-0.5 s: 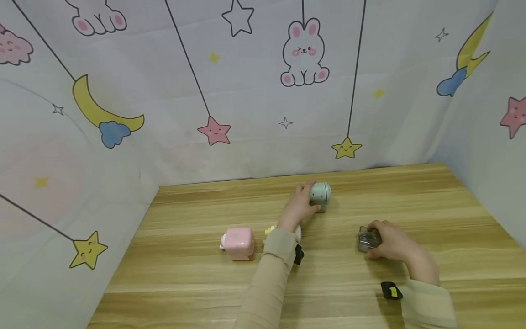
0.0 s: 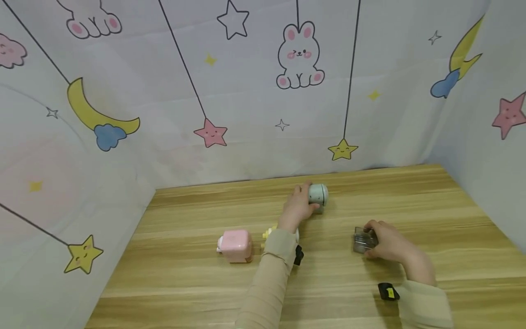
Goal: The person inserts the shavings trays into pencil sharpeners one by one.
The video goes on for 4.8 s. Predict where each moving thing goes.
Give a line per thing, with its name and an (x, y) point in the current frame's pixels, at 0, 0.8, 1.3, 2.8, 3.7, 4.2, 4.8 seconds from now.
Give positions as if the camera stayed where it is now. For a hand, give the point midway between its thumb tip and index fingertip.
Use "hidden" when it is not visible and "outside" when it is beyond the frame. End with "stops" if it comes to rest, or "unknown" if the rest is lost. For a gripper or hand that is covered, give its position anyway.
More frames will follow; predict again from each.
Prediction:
mint green pencil sharpener: (316, 196) (325, 205) (333, 211) (348, 228) stops
left hand: (310, 191) (318, 199) (327, 206) (341, 222) stops
right hand: (357, 241) (354, 237) (353, 235) (347, 234) (346, 235) (346, 230) (343, 226)

